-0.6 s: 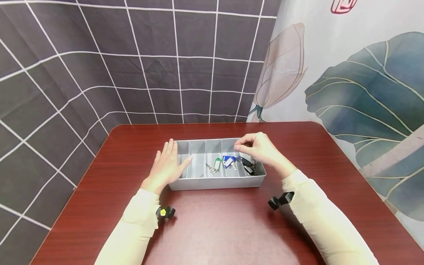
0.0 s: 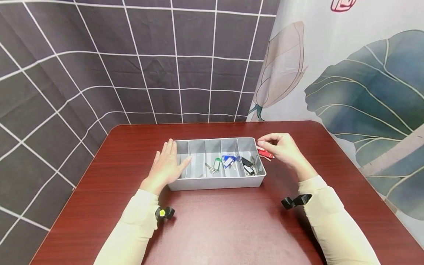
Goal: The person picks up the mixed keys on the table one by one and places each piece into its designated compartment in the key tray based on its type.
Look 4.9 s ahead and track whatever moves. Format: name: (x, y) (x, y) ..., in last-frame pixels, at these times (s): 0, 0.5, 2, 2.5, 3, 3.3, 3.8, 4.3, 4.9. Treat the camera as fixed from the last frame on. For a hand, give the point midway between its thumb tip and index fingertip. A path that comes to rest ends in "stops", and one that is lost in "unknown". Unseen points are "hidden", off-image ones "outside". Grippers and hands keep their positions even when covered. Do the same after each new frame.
key with red tag: (265, 154) (265, 154) (265, 154) (266, 154) (267, 154) (268, 153) (270, 148) (271, 145) (271, 141)
right hand: (262, 143) (274, 143) (274, 156) (274, 157) (275, 157) (276, 155) (278, 149) (278, 145) (280, 141)

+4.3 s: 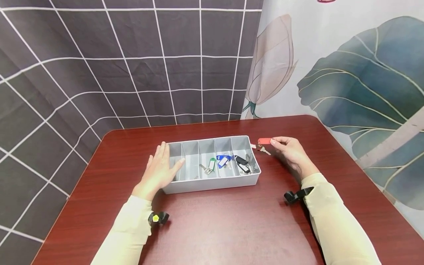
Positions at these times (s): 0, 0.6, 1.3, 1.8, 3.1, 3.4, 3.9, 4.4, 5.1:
key with red tag: (264, 142) (263, 138) (262, 131) (260, 129) (212, 121) (203, 122) (195, 126) (189, 132) (182, 142)
right hand: (272, 142) (273, 137) (274, 130) (271, 129) (224, 118) (214, 120) (204, 123) (199, 131) (190, 140)

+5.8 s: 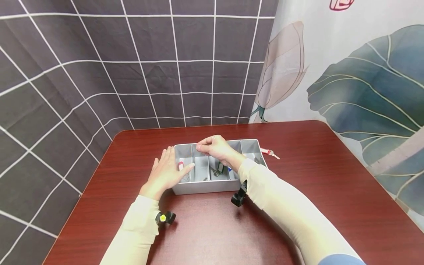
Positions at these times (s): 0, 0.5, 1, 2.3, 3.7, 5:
right hand: (198, 148) (201, 144) (214, 134) (266, 129) (272, 150) (272, 153)

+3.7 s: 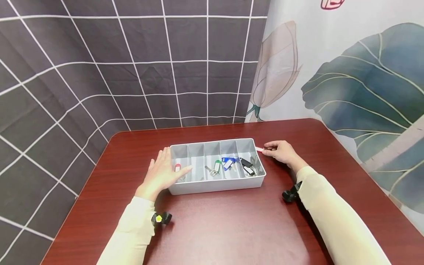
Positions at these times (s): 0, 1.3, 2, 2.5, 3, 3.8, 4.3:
key with red tag: (260, 149) (262, 150) (265, 151) (266, 150) (264, 154) (271, 154) (271, 150)
right hand: (267, 149) (268, 152) (272, 154) (274, 152) (273, 155) (275, 145) (274, 142)

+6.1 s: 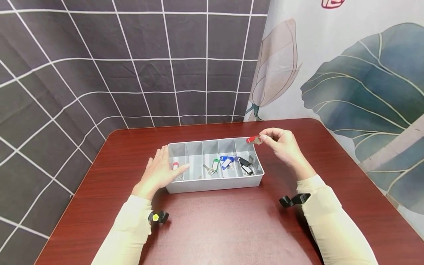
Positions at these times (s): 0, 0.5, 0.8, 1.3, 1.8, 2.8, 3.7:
key with red tag: (253, 140) (251, 145) (241, 146) (223, 150) (206, 150) (183, 157) (182, 160)
right hand: (264, 136) (254, 139) (243, 140) (224, 142) (206, 142) (181, 149) (179, 151)

